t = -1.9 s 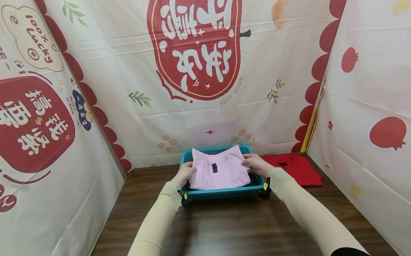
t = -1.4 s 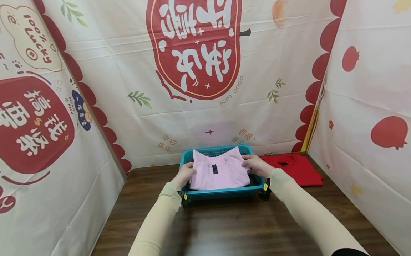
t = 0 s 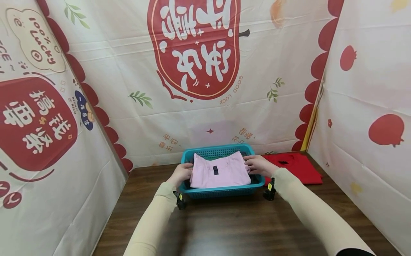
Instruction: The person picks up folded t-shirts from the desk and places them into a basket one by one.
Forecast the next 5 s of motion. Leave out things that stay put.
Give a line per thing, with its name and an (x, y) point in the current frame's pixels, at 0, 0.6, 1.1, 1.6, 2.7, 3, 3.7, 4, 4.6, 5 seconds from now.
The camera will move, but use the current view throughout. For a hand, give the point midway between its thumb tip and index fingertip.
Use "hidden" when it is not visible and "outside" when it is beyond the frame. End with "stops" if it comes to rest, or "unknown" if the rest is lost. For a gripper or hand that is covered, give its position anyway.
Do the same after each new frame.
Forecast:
folded red t-shirt: (294, 168) (294, 168) (294, 168) (294, 168) (294, 168) (294, 168) (294, 168) (286, 167) (286, 165) (286, 164)
left hand: (199, 168) (198, 161) (201, 159) (201, 160) (225, 157) (249, 161) (291, 184) (292, 190) (288, 193) (285, 192)
right hand: (251, 160) (252, 156) (249, 157) (250, 159) (270, 155) (288, 158) (303, 174) (302, 177) (300, 180) (299, 183)

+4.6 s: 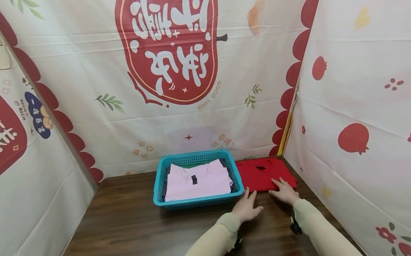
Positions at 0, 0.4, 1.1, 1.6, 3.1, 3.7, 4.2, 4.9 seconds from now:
folded red t-shirt: (265, 174) (264, 173) (264, 172) (265, 174) (271, 186) (275, 195) (276, 202) (279, 212)

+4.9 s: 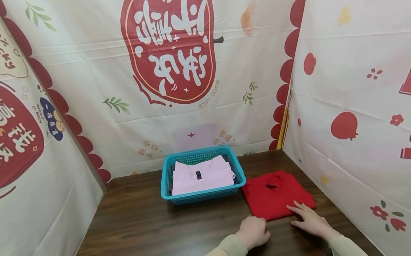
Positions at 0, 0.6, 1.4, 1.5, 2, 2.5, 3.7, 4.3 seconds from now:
folded red t-shirt: (277, 194) (275, 196) (275, 197) (275, 197) (274, 203) (273, 208) (268, 217) (257, 220)
left hand: (272, 232) (275, 208) (274, 213) (274, 214) (273, 220) (273, 225) (264, 236) (251, 238)
right hand: (295, 215) (294, 198) (290, 195) (291, 195) (292, 201) (294, 205) (289, 215) (279, 220)

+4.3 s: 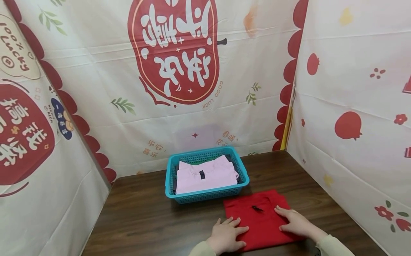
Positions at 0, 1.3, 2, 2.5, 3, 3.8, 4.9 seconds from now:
folded red t-shirt: (260, 219) (228, 224) (218, 227) stops
left hand: (254, 237) (218, 243) (206, 243) (193, 220) (187, 222) (194, 223) (198, 223)
right hand: (282, 219) (251, 226) (242, 227) (243, 214) (252, 212) (247, 216) (243, 215)

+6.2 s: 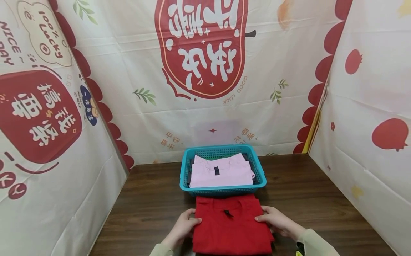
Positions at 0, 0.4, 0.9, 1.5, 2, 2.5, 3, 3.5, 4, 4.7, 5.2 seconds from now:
folded red t-shirt: (231, 224) (230, 224) (229, 223) (228, 218) (228, 214) (227, 208) (226, 201) (224, 193) (223, 185) (223, 176) (222, 171)
left hand: (208, 216) (206, 216) (205, 214) (203, 210) (202, 208) (202, 202) (202, 195) (201, 187) (201, 179) (201, 171) (200, 166)
right hand: (260, 214) (260, 214) (260, 212) (259, 206) (259, 203) (258, 197) (256, 191) (254, 183) (253, 175) (253, 166) (252, 160)

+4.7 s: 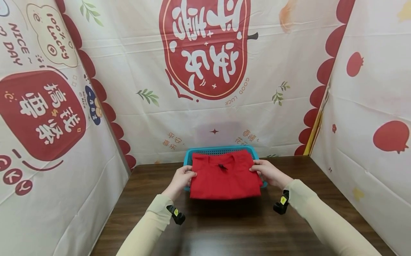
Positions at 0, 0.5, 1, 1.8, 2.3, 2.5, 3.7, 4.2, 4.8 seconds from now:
folded red t-shirt: (225, 176) (224, 172) (223, 167) (222, 165) (222, 165) (222, 165) (223, 170) stops
left hand: (203, 171) (202, 167) (202, 162) (203, 159) (203, 159) (203, 159) (207, 163) (206, 165) (206, 167)
right hand: (254, 167) (253, 161) (253, 156) (252, 152) (251, 153) (251, 154) (250, 159) stops

